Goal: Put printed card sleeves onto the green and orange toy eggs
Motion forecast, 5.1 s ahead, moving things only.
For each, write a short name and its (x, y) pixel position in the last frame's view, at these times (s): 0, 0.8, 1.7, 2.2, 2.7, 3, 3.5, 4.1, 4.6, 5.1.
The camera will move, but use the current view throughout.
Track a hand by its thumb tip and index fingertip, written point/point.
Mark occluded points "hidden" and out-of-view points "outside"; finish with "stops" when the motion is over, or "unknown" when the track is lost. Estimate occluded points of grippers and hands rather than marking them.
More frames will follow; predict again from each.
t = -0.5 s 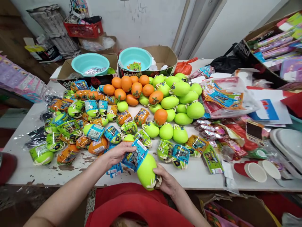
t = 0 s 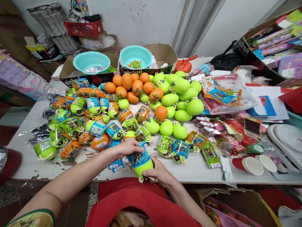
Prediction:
green toy egg: (143, 166) (140, 173) (138, 169) (147, 157) (149, 155) (151, 153) stops
blue printed sleeve: (139, 156) (140, 158) (138, 169) (147, 154) (149, 153) stops
blue printed sleeve: hidden hidden hidden hidden (114, 157) (115, 154) (138, 161) (140, 151) (141, 145) (133, 141)
left hand: (147, 148)/(145, 150) (138, 167)/(143, 156) (133, 178)/(138, 168) (111, 154)/(110, 156) (108, 154)/(110, 156) (110, 153)/(111, 155) (132, 152)/(133, 141) (136, 144)/(134, 151) (140, 137)/(142, 139) (131, 136)/(133, 136)
right hand: (144, 172)/(142, 155) (146, 171)/(142, 159) (142, 179)/(140, 169) (148, 161)/(148, 158) (153, 161)/(155, 159) (154, 165)/(161, 157) (138, 156)/(140, 158) (143, 152)/(145, 156) (161, 141)/(163, 139) (176, 130)/(188, 122)

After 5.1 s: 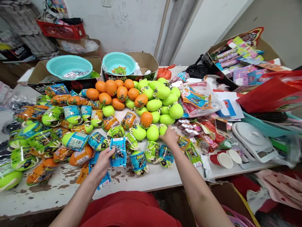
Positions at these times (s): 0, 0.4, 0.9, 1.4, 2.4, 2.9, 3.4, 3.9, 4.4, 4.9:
green toy egg: (164, 131) (143, 173) (141, 181) (142, 184) (132, 182) (131, 196) (136, 174) (168, 133) (162, 135) (166, 136)
blue printed sleeve: (118, 152) (137, 150) (143, 152) (123, 174) (129, 166) (133, 180) (136, 174) (171, 132) (164, 132) (166, 134)
blue printed sleeve: hidden hidden hidden hidden hidden hidden hidden (94, 170) (93, 169) (120, 168)
left hand: (116, 147)/(118, 146) (134, 152)/(136, 151) (140, 156)/(141, 156) (127, 162)/(129, 164) (128, 179)/(131, 168) (128, 199)/(135, 177) (132, 190)/(134, 172) (90, 170)/(90, 171) (87, 171)/(86, 175) (117, 167)/(112, 153)
right hand: (161, 135)/(171, 126) (149, 188)/(145, 158) (148, 169)/(142, 168) (147, 181)/(142, 176) (137, 186)/(138, 162) (135, 196)/(131, 177) (140, 186)/(139, 173) (168, 133)/(167, 133) (162, 134)/(166, 133) (127, 169)/(128, 170)

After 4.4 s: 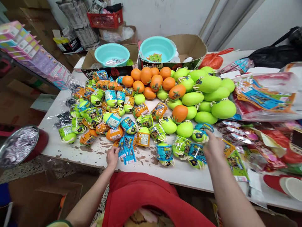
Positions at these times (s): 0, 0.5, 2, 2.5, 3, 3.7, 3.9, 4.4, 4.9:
green toy egg: (224, 109) (224, 109) (224, 109) (225, 108) (218, 129) (163, 170) (165, 163) (161, 169) (163, 166)
blue printed sleeve: (124, 147) (153, 153) (153, 133) (148, 135) (150, 131) (150, 150) (149, 152) (158, 157) (161, 151)
left hand: (119, 147)/(119, 150) (151, 151)/(145, 137) (151, 132)/(152, 132) (147, 133)/(147, 134) (150, 129)/(151, 127) (153, 148)/(155, 147) (152, 147)/(155, 146) (167, 153)/(167, 154) (160, 162)/(161, 155)
right hand: (203, 132)/(208, 131) (161, 156)/(160, 157) (190, 127)/(192, 125) (217, 109)/(242, 110) (219, 133)/(222, 125) (170, 173)/(163, 158) (170, 165)/(164, 154) (169, 174)/(158, 155) (170, 172)/(165, 153)

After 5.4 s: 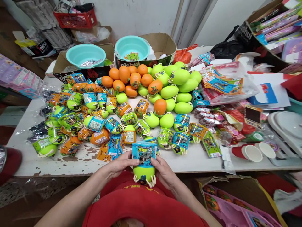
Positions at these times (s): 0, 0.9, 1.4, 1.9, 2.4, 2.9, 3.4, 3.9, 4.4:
green toy egg: (144, 168) (139, 164) (140, 167) (141, 169) (136, 173) (119, 163) (91, 127) (76, 108) (79, 112)
blue printed sleeve: (144, 154) (139, 155) (140, 159) (141, 164) (137, 167) (120, 158) (92, 125) (77, 107) (78, 109)
left hand: (140, 162)/(145, 152) (138, 161)/(140, 155) (139, 168)/(142, 156) (140, 175)/(141, 160) (132, 174)/(137, 160) (113, 166)/(123, 154) unknown
right hand: (150, 158)/(144, 153) (144, 165)/(141, 153) (145, 166)/(141, 160) (146, 170)/(141, 161) (140, 172)/(136, 163) (121, 167)/(123, 156) (120, 149)/(124, 143) (140, 158)/(141, 155) (137, 164)/(140, 162)

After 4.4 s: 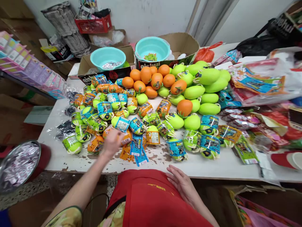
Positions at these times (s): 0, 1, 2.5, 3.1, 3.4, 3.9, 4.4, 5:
blue printed sleeve: (136, 146) (153, 159) (161, 143) (162, 142) (166, 143) (154, 130) (152, 125) (157, 128)
left hand: (122, 134)/(120, 133) (154, 162)/(154, 149) (163, 140)/(161, 143) (166, 134)/(164, 138) (172, 138)/(173, 139) (158, 127)/(156, 121) (151, 122)/(150, 120) (155, 121)/(156, 121)
right hand: (170, 167)/(169, 165) (152, 156)/(150, 156) (164, 141)/(164, 139) (169, 142)/(168, 141) (172, 140)/(172, 140) (193, 120)/(199, 116) (185, 118)/(194, 115) (197, 114)/(199, 113)

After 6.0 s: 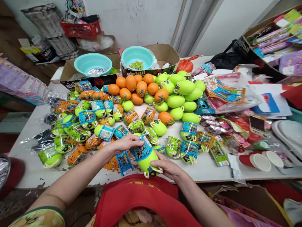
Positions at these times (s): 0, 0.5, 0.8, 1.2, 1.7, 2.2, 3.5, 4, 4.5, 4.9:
green toy egg: (148, 161) (146, 162) (145, 169) (146, 172) (147, 167) (160, 156) (205, 158) (209, 161) (207, 159) (210, 159)
blue printed sleeve: (142, 149) (145, 148) (146, 155) (146, 161) (147, 166) (161, 152) (207, 155) (211, 158) (209, 156) (214, 157)
left hand: (145, 142)/(146, 147) (139, 149)/(142, 142) (143, 165)/(148, 153) (145, 171)/(147, 160) (145, 175)/(148, 161) (146, 160)/(145, 153) unknown
right hand: (151, 162)/(143, 151) (152, 165)/(148, 150) (153, 160)/(147, 153) (151, 168)/(146, 160) (151, 173)/(147, 162) (165, 161)/(162, 155) (208, 159)/(207, 160) (211, 161)/(210, 162) (214, 163)/(212, 163) (223, 169)/(220, 164)

